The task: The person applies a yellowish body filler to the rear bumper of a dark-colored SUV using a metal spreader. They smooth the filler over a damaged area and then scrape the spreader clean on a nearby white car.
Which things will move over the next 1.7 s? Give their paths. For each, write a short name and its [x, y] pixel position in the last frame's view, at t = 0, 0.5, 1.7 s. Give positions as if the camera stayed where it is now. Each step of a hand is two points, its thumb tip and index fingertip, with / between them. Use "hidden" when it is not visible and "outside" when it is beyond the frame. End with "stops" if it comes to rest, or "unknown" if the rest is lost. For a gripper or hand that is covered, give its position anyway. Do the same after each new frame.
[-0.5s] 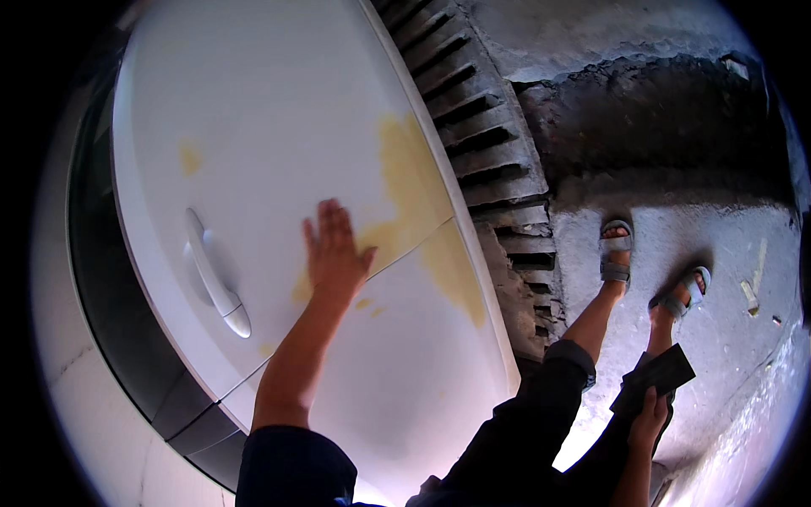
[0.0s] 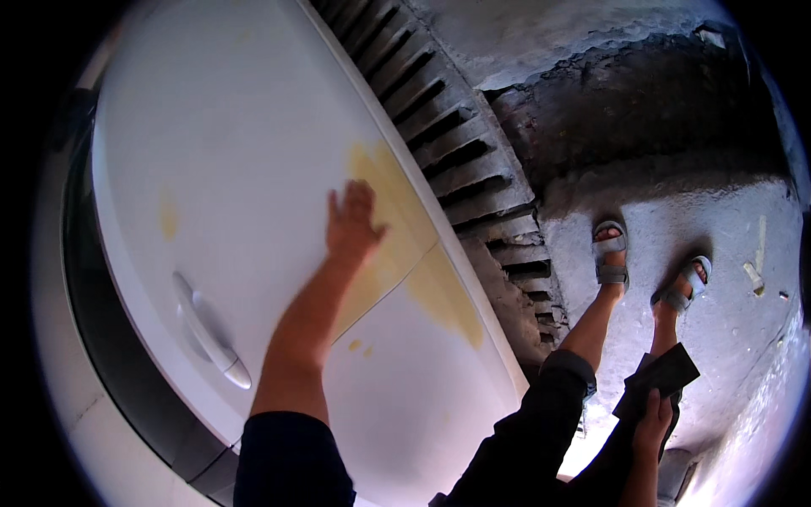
left hand: [387, 224]/[368, 187] [431, 269]/[425, 229] [491, 307]/[484, 289]

